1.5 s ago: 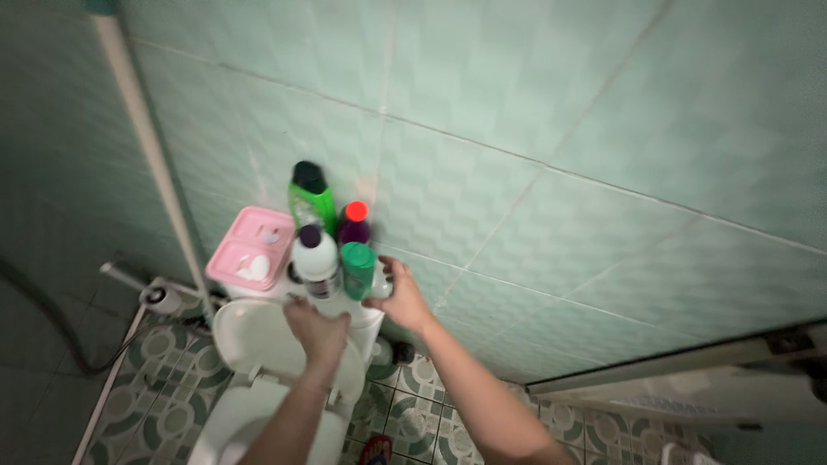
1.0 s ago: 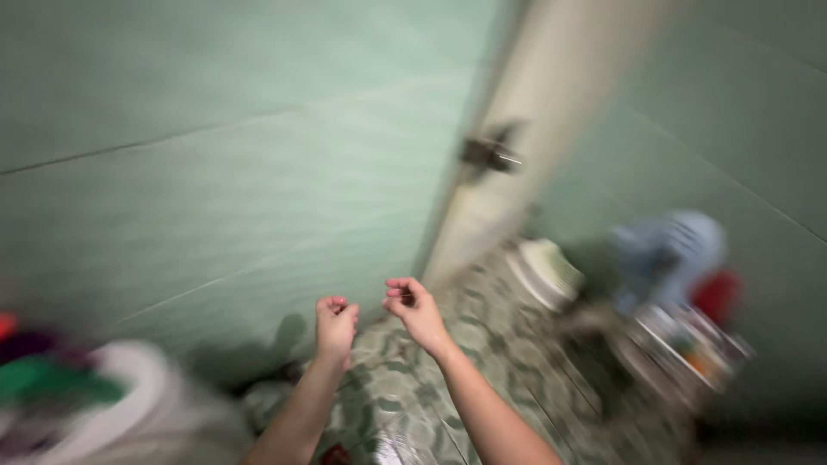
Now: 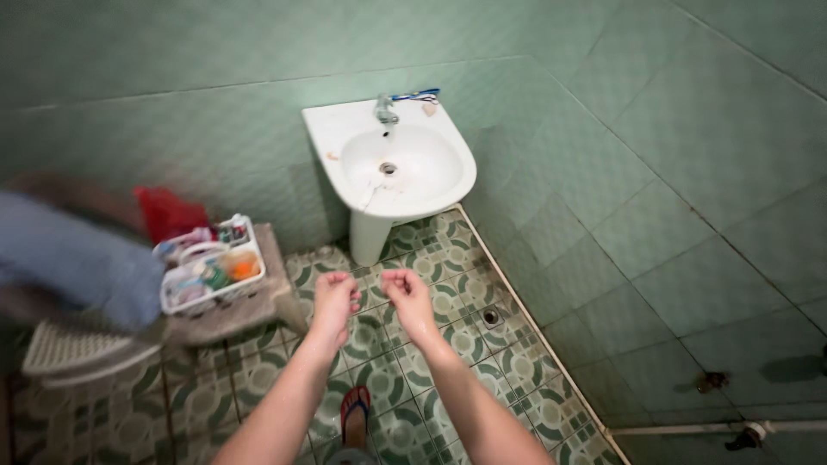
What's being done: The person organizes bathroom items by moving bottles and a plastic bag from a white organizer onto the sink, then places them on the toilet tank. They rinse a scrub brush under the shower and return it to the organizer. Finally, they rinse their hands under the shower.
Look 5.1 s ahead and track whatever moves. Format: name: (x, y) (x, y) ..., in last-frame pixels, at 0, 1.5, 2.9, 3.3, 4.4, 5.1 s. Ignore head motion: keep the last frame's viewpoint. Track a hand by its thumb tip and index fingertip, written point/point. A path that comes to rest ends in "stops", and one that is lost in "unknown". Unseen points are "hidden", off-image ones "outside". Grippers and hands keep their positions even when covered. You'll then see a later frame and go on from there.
blue toothbrush: (415, 94) (415, 94) (361, 174) (276, 389) outside outside
small metal scissors: (424, 99) (450, 110) (371, 143) (313, 399) outside hidden
small pale pink soap bar: (429, 110) (444, 128) (351, 160) (284, 421) hidden hidden
left hand: (353, 288)/(344, 280) (447, 137)/(439, 126) (354, 165)/(344, 167) (279, 415)/(261, 425) outside unknown
right hand: (387, 285)/(385, 277) (448, 128)/(452, 124) (371, 172)/(366, 182) (282, 377)/(289, 393) outside outside

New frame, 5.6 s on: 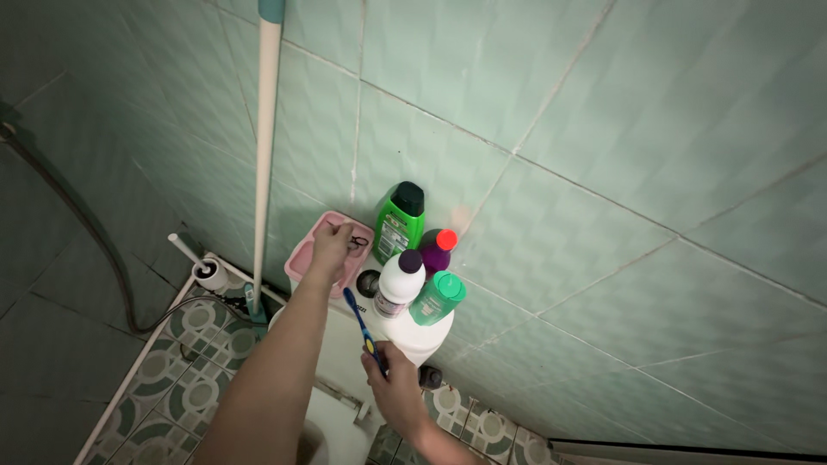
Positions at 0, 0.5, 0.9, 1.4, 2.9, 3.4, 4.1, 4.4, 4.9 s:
blue toothbrush: (366, 335) (345, 274) (357, 230) (349, 246) (349, 246) hidden hidden hidden hidden
small pale pink soap bar: hidden (307, 219) (316, 238) (313, 252) hidden hidden hidden hidden hidden
left hand: (351, 225)/(356, 229) (313, 218)/(313, 220) (321, 240)/(314, 236) (324, 258)/(308, 241) (432, 398)/(417, 382) outside outside unknown
right hand: (365, 356)/(370, 354) (353, 299)/(354, 276) (354, 242)/(369, 223) (338, 334)/(327, 302) (491, 446)/(493, 440) outside outside unknown

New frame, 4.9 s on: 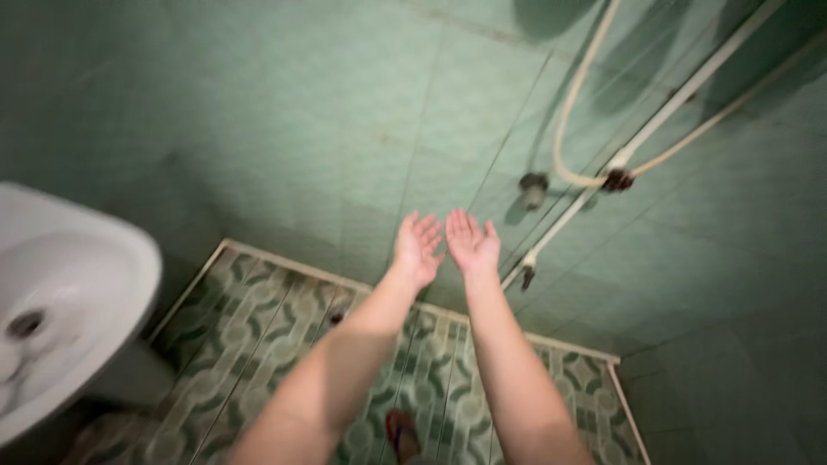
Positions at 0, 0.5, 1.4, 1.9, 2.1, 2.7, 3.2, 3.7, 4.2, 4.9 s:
white handheld shower head: hidden hidden hidden outside outside outside outside outside outside (561, 18)
left hand: (414, 215)/(434, 215) (479, 156)/(494, 159) (508, 154)/(517, 159) (489, 111)/(494, 116) (478, 117)/(483, 119) outside outside outside (547, 45)/(560, 48) (492, 98)/(513, 96)
right hand: (490, 225)/(468, 217) (510, 166)/(495, 155) (685, 80)/(689, 65) outside outside outside outside outside outside outside

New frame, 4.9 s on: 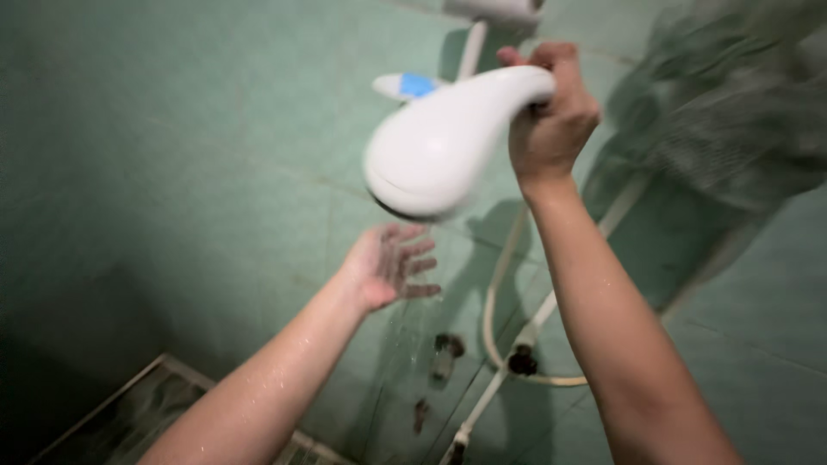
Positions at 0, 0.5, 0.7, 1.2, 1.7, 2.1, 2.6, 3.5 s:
white handheld shower head: (433, 152) (188, 237) (67, 270) outside outside outside outside outside
left hand: (395, 228)/(425, 230) (148, 318)/(178, 304) (38, 358)/(69, 342) outside outside outside outside outside
right hand: (509, 60)/(532, 74) (263, 258)/(279, 254) (140, 278)/(165, 274) outside outside outside outside outside

